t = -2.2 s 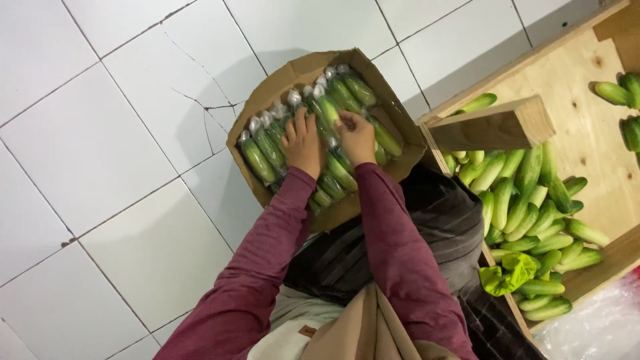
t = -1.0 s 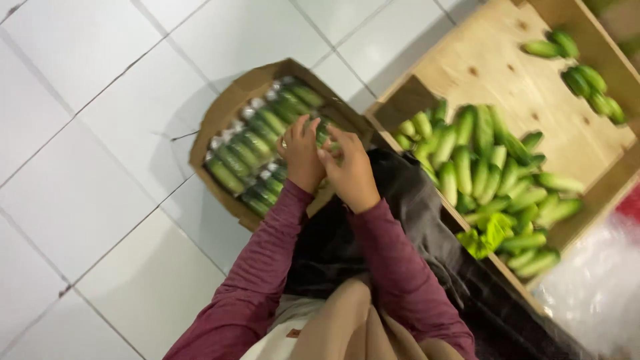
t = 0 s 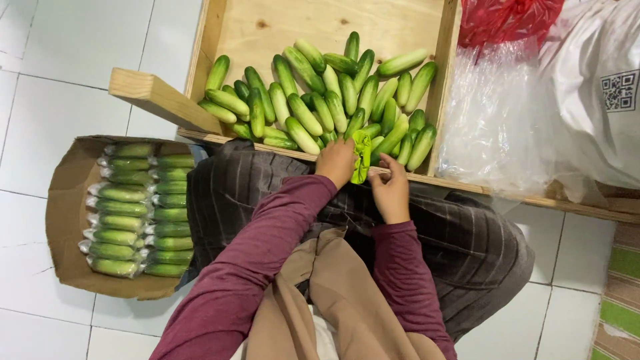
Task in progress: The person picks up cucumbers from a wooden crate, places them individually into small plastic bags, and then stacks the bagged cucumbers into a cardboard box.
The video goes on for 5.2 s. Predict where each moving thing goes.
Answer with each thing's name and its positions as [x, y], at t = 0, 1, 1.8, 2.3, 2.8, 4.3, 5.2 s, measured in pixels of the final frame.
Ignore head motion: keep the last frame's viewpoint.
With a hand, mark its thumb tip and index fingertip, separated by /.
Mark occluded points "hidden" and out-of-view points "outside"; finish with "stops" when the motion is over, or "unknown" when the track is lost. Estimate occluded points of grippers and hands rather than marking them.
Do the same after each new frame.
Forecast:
yellow-green cloth: [360, 157] [351, 156] [351, 156] [352, 156] [359, 159] [386, 158] [341, 179]
loose green cucumber: [217, 73] [217, 73] [219, 67] [227, 72] [244, 33] [362, 188] [345, 158]
left hand: [356, 157]/[349, 150] [299, 98]/[295, 94] [221, 77]/[210, 68] [223, 77]/[217, 68] [253, 47]/[239, 32] [367, 173]/[370, 165] [336, 152]/[347, 133]
right hand: [372, 173]/[381, 154] [355, 173]/[358, 163] [355, 169]/[358, 160] [354, 166]/[357, 159] [363, 171]/[373, 148] [388, 162]/[389, 146] [339, 186]/[340, 171]

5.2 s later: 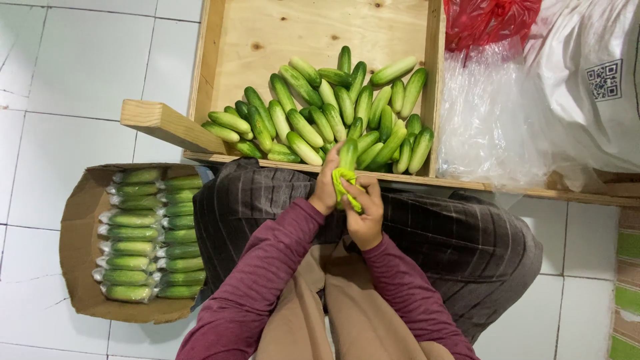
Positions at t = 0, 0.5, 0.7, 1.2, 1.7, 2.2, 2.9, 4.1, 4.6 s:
yellow-green cloth: [345, 186] [381, 169] [352, 182] [375, 172] [346, 192] [357, 182] [344, 191] [360, 181] [383, 173]
loose green cucumber: [347, 165] [362, 194] [349, 177] [358, 196] [340, 169] [348, 183] [341, 169] [349, 186] [358, 199]
left hand: [338, 161]/[347, 141] [364, 176]/[366, 154] [340, 160]/[349, 147] [364, 176]/[369, 157] [330, 153]/[349, 149] [340, 160]/[347, 152] [328, 154]/[341, 147] [346, 161]/[353, 156] [365, 173]/[372, 162]
right hand: [344, 193]/[344, 178] [379, 176]/[381, 161] [352, 189]/[352, 177] [377, 179]/[377, 165] [341, 194]/[344, 180] [351, 189]/[355, 176] [337, 196]/[338, 183] [353, 187]/[358, 177] [380, 178]/[384, 166]

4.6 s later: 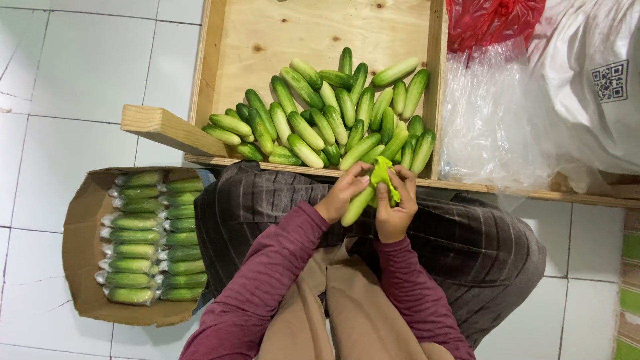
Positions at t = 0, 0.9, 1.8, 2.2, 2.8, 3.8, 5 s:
yellow-green cloth: [384, 177] [361, 181] [382, 174] [345, 192] [356, 186] [344, 191] [355, 183]
loose green cucumber: [359, 202] [349, 190] [359, 202] [335, 172] [347, 183] [334, 167] [347, 183]
left hand: [366, 176]/[373, 165] [351, 165]/[359, 156] [370, 179]/[370, 169] [328, 149]/[334, 149] [342, 160]/[349, 150] [324, 149]/[331, 136] [348, 158]/[360, 146]
right hand: [381, 182]/[385, 170] [355, 188]/[360, 177] [380, 179]/[385, 170] [340, 197]/[343, 185] [350, 192]/[355, 181] [338, 195]/[343, 182] [349, 189]/[354, 177]

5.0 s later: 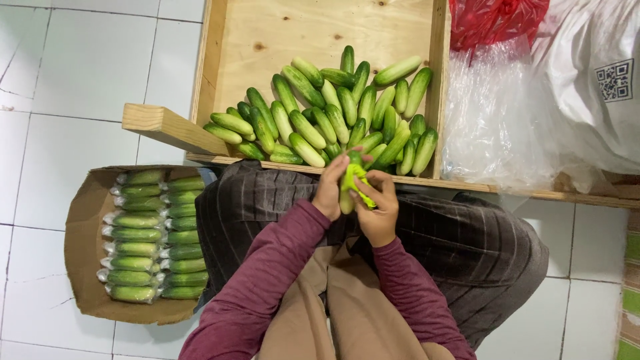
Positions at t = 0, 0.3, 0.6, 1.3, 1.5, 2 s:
yellow-green cloth: [357, 183] [387, 171] [347, 193] [374, 178] [377, 175] [338, 194]
loose green cucumber: [349, 183] [363, 200] [343, 172] [353, 199] [354, 199] [329, 168]
left hand: [350, 158]/[362, 146] [368, 175]/[375, 162] [333, 152]/[343, 142] [359, 168]/[366, 160] [361, 167]/[367, 160] [318, 145]/[325, 148]
right hand: [350, 189]/[356, 177] [384, 177]/[390, 165] [340, 200]/[344, 187] [367, 183]/[374, 172] [372, 179]/[378, 166] [331, 201]/[333, 191]

